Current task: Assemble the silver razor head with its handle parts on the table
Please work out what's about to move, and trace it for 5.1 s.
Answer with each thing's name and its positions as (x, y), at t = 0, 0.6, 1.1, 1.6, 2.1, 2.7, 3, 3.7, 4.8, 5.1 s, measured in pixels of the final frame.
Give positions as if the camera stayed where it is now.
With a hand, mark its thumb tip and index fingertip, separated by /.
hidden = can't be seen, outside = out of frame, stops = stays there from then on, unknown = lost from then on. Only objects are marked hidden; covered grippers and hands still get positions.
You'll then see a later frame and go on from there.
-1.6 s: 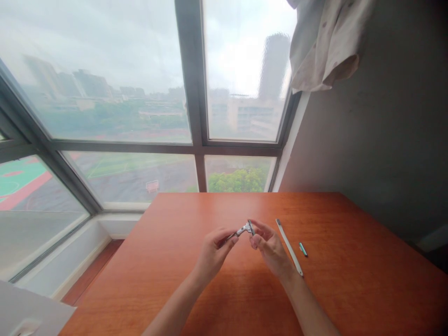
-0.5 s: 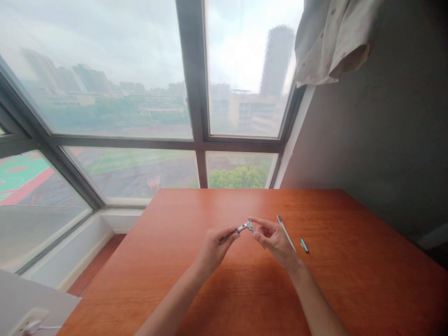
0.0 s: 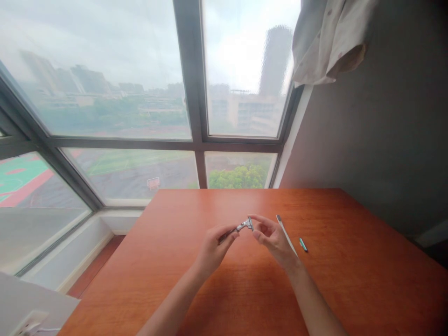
silver razor with grey handle: (237, 231) (236, 229) (233, 225) (233, 235) (233, 233) (237, 235) (268, 231) (276, 231) (278, 235) (278, 235)
left hand: (239, 235)/(242, 231) (236, 233)/(239, 231) (234, 230)/(237, 230) (236, 230)/(242, 232) (232, 226)/(238, 226) (236, 229)/(242, 225) (235, 228)/(241, 229) (240, 234)/(245, 237) (240, 239)/(245, 237) (233, 237)/(240, 238)
right hand: (253, 231)/(246, 218) (249, 230)/(246, 219) (249, 227)/(246, 214) (249, 224)/(245, 225) (246, 226)/(242, 225) (237, 233)/(232, 231) (265, 227)/(265, 231) (278, 230)/(278, 235) (244, 228)/(242, 235) (238, 230)/(237, 235)

